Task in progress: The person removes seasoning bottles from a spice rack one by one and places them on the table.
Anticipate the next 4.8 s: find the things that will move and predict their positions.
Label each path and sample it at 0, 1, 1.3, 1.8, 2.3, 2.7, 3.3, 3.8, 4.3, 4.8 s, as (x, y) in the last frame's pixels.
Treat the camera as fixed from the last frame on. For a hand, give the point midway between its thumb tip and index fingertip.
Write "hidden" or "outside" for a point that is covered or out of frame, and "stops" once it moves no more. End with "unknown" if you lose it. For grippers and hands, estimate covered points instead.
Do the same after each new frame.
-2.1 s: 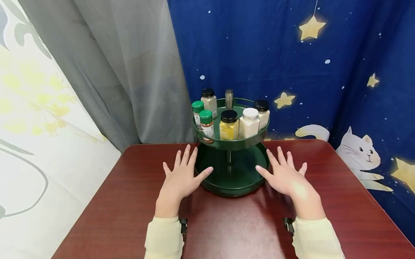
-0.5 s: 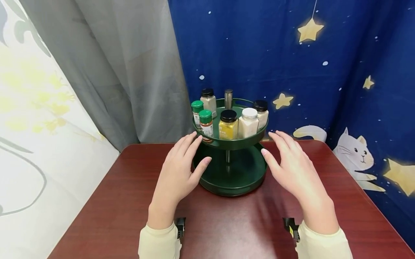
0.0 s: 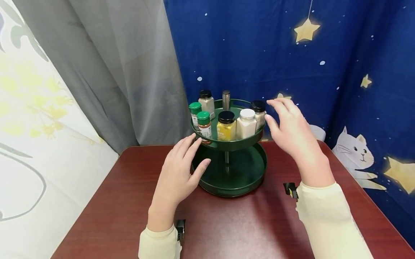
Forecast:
black-lidded jar of beige powder: (259, 115) (259, 115) (257, 115) (257, 113) (261, 107) (276, 117) (284, 166) (280, 189) (281, 199) (280, 199)
right hand: (263, 108) (253, 105) (250, 106) (251, 105) (261, 91) (278, 99) (275, 153) (279, 184) (281, 195) (279, 195)

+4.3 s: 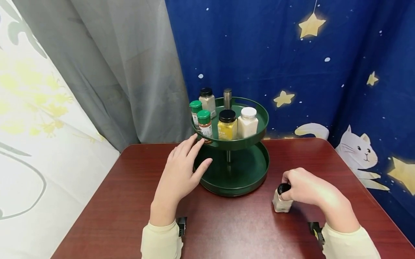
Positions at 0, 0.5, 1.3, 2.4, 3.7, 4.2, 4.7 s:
right hand: (282, 195) (281, 195) (280, 195) (267, 178) (244, 110) (241, 112) (241, 111)

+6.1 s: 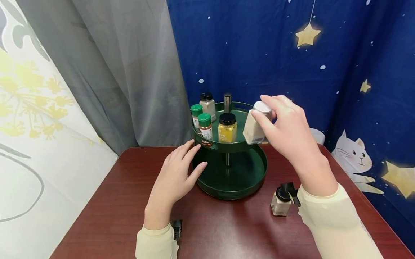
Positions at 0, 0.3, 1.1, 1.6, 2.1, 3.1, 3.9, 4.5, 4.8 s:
white-lidded jar of white powder: (257, 124) (260, 138) (260, 191) (257, 201) stops
right hand: (253, 104) (253, 119) (252, 180) (253, 194) (251, 197) (251, 199) (247, 177) (223, 118) (216, 116)

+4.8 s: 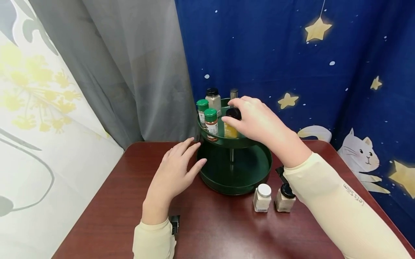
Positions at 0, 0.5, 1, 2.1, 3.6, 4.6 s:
black-lidded jar of yellow powder: (231, 124) (232, 124) (232, 124) (243, 147) (243, 199) (238, 200)
right hand: (223, 113) (223, 114) (224, 113) (235, 133) (235, 195) (233, 196)

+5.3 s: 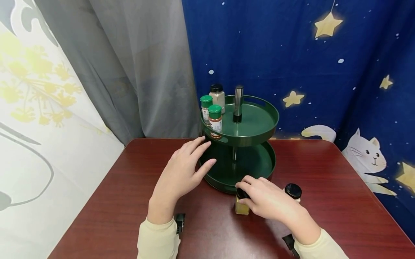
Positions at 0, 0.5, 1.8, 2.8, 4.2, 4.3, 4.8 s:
right hand: (235, 197) (235, 196) (234, 191) (220, 137) (245, 135) (247, 135) (262, 132)

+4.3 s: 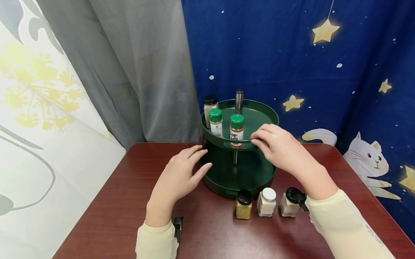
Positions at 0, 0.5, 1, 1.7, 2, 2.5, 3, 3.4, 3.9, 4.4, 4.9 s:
green-capped bottle of red seasoning: (237, 130) (237, 130) (237, 130) (237, 130) (237, 130) (260, 128) (262, 125) (262, 119) (242, 146) (224, 165) (219, 177)
right hand: (249, 141) (264, 137) (270, 135) (269, 120) (261, 113) (253, 119) (255, 115) (257, 108) (236, 135) (218, 154) (211, 169)

